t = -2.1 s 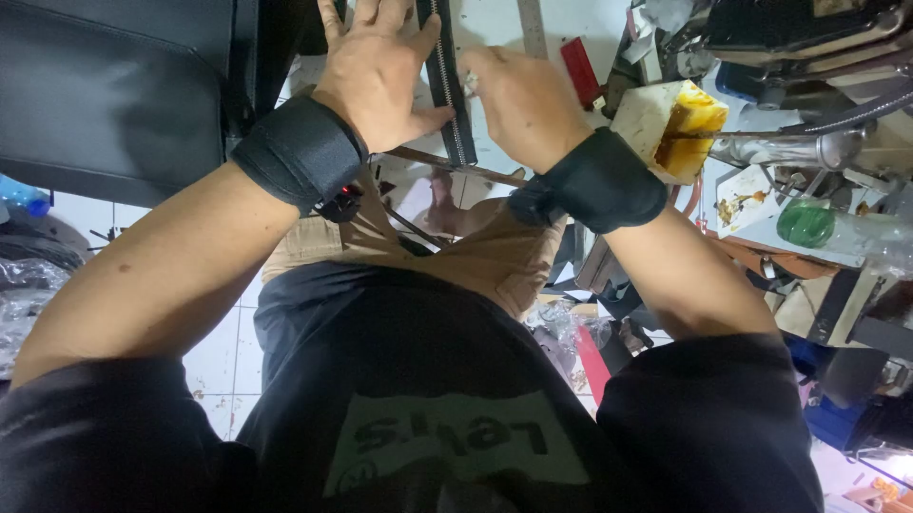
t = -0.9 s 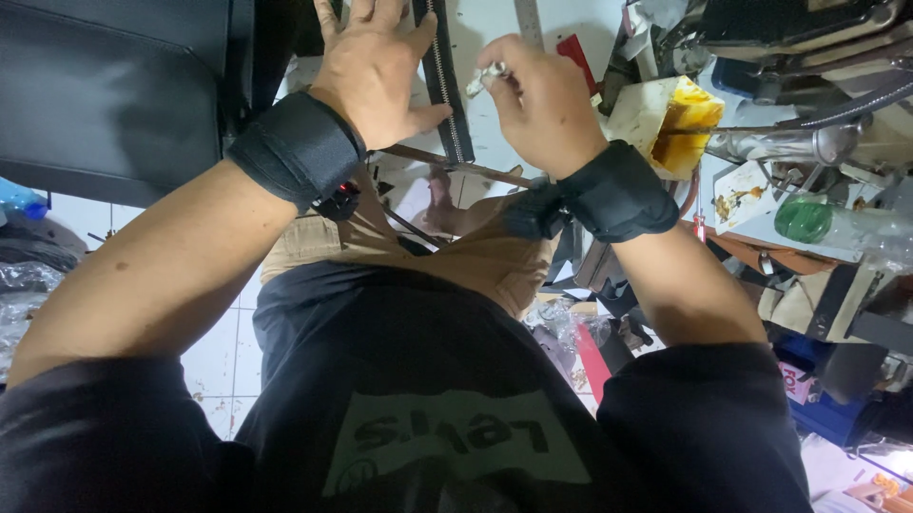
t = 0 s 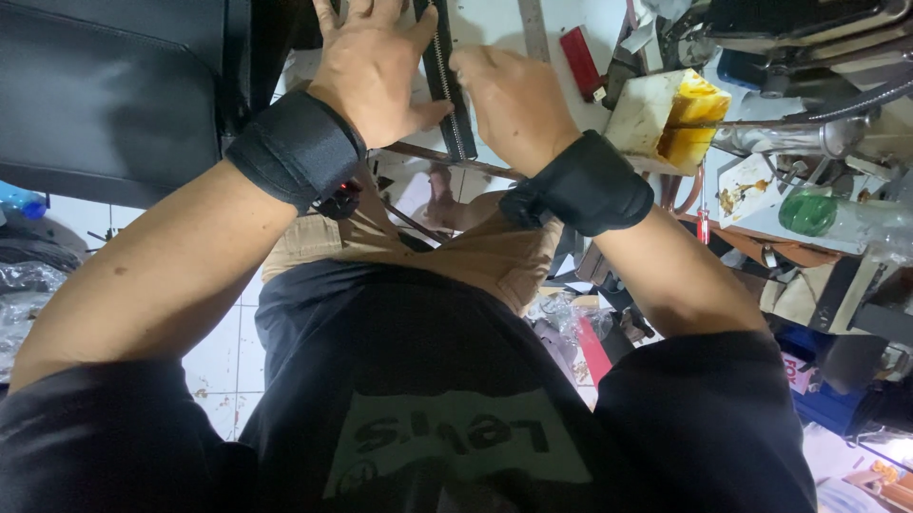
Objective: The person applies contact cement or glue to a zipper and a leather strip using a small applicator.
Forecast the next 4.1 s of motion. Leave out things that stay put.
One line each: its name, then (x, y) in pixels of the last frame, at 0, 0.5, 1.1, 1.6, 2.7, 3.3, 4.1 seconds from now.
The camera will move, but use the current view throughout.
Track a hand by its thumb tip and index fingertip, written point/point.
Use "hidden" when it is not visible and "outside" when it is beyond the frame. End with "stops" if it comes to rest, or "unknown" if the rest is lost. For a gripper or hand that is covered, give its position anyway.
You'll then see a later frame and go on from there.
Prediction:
small white glue applicator: (553, 73) (642, 104) (706, 125) (663, 152) (480, 79) (487, 101) (485, 106)
right hand: (470, 81)/(459, 66) (638, 121)/(639, 100) (713, 125)/(711, 113) (679, 154)/(669, 137) (488, 76)/(483, 62) (496, 99)/(490, 83) (494, 103)/(486, 86)

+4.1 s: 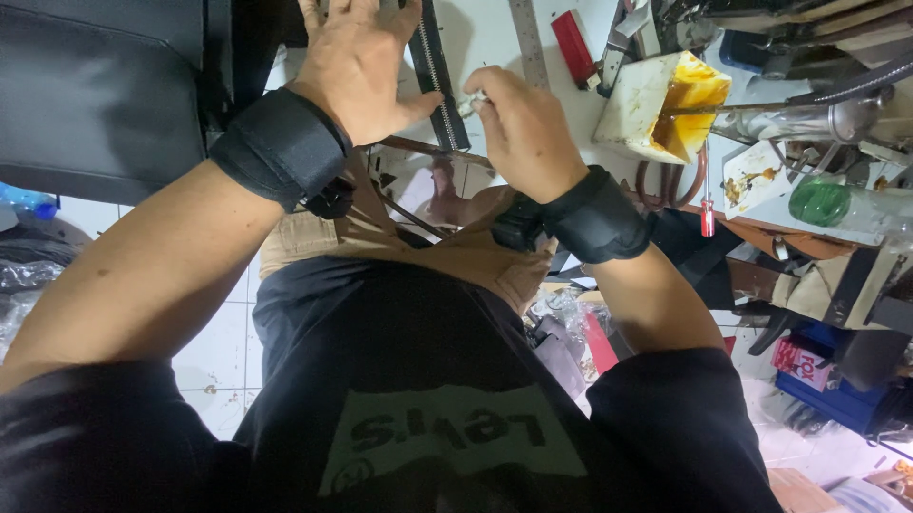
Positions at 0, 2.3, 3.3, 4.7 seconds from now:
small white glue applicator: (472, 103) (466, 128) (479, 117) (701, 123)
left hand: (429, 99)/(403, 0) (427, 115)/outside (428, 121)/(403, 5) (442, 113)/outside
right hand: (481, 100)/(472, 83) (477, 130)/(466, 112) (483, 120)/(478, 103) (715, 118)/(714, 103)

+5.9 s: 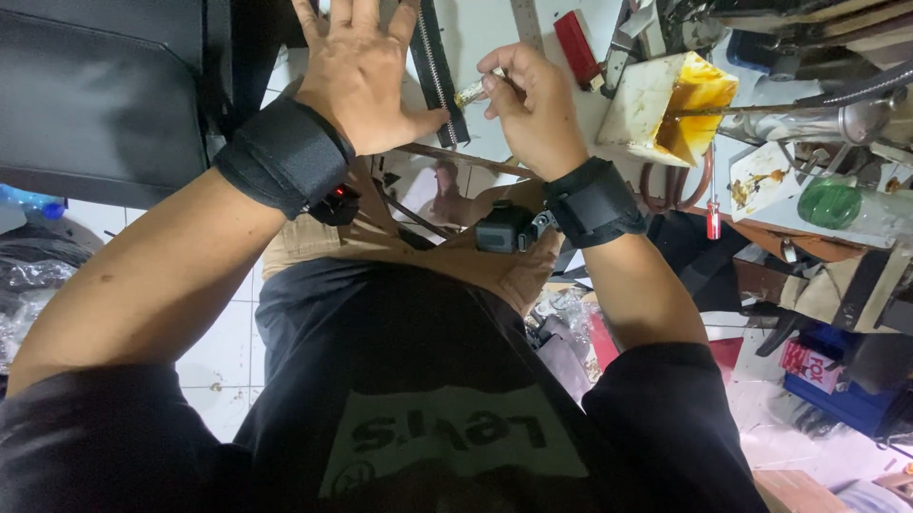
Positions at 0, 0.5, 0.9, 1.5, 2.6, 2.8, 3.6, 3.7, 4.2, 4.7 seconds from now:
small white glue applicator: (475, 90) (480, 102) (478, 107) (469, 125) (452, 95) (454, 113) (462, 123) (467, 121) (494, 113) (457, 56)
right hand: (487, 78)/(481, 71) (486, 95)/(482, 81) (484, 103)/(480, 89) (479, 126)/(469, 111) (465, 97)/(454, 81) (473, 117)/(457, 100) (474, 127)/(462, 112) (478, 135)/(461, 119) (503, 116)/(496, 104) (462, 53)/(458, 37)

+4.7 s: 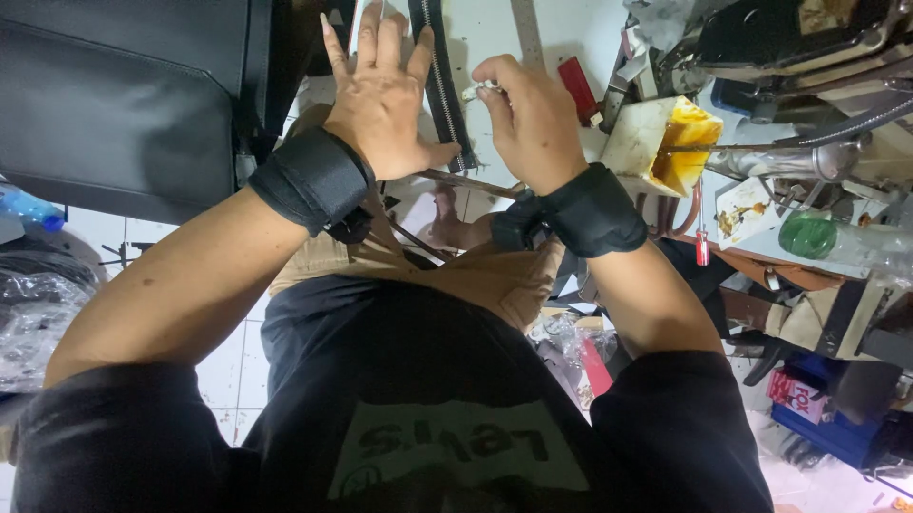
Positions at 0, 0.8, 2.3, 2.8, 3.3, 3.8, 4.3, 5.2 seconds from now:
small white glue applicator: (478, 90) hidden hidden (608, 146) (636, 208) (634, 210) (628, 214) (627, 216)
black zipper with metal teeth: (438, 76) (438, 76) (438, 76) (438, 76) (438, 76) (438, 76) (451, 38) (445, 47)
left hand: (449, 155)/(416, 27) (449, 153)/(416, 23) (445, 153)/(412, 17) (459, 137)/(419, 5) outside outside outside outside
right hand: (482, 87)/(480, 74) (466, 87)/(454, 71) (476, 133)/(456, 118) (616, 157)/(618, 141) (647, 217)/(648, 202) (638, 217)/(642, 203) (631, 222)/(636, 209) (629, 223)/(636, 210)

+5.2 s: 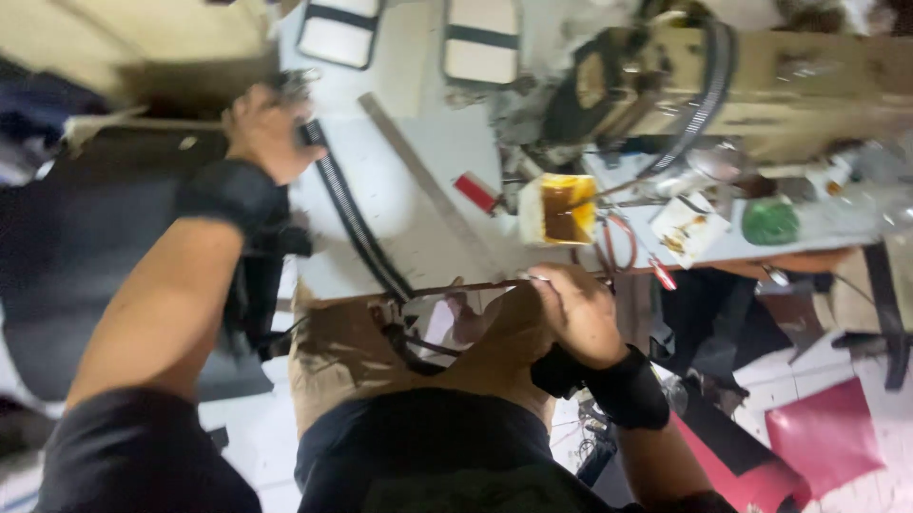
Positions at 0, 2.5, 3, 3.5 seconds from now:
small white glue applicator: (534, 276) (666, 338) (655, 342) (651, 337)
black zipper with metal teeth: (348, 217) hidden (900, 116) (900, 116)
black zipper with metal teeth: (712, 97) (712, 97) (712, 97) (701, 121)
right hand: (538, 281)/(538, 269) (669, 344)/(669, 336) (655, 347)/(659, 339) (656, 345)/(656, 336)

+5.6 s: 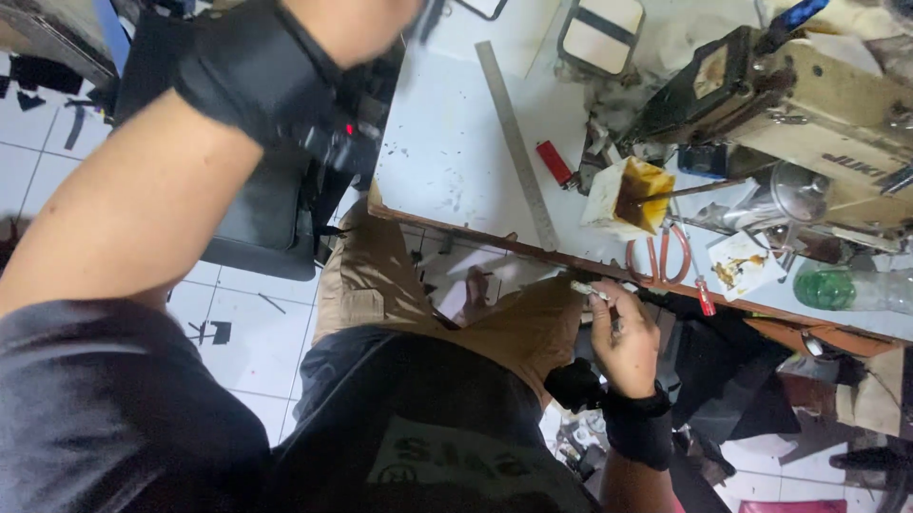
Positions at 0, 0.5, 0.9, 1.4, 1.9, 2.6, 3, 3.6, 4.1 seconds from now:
small white glue applicator: (588, 289) (577, 281) (573, 278) (569, 274) (568, 272) (670, 218) (643, 186) (649, 193) (614, 192)
right hand: (595, 298)/(598, 284) (584, 288)/(586, 274) (581, 285)/(583, 271) (576, 282)/(580, 269) (576, 280)/(579, 266) (682, 224)/(683, 215) (654, 185)/(648, 175) (662, 190)/(652, 178) (628, 189)/(616, 175)

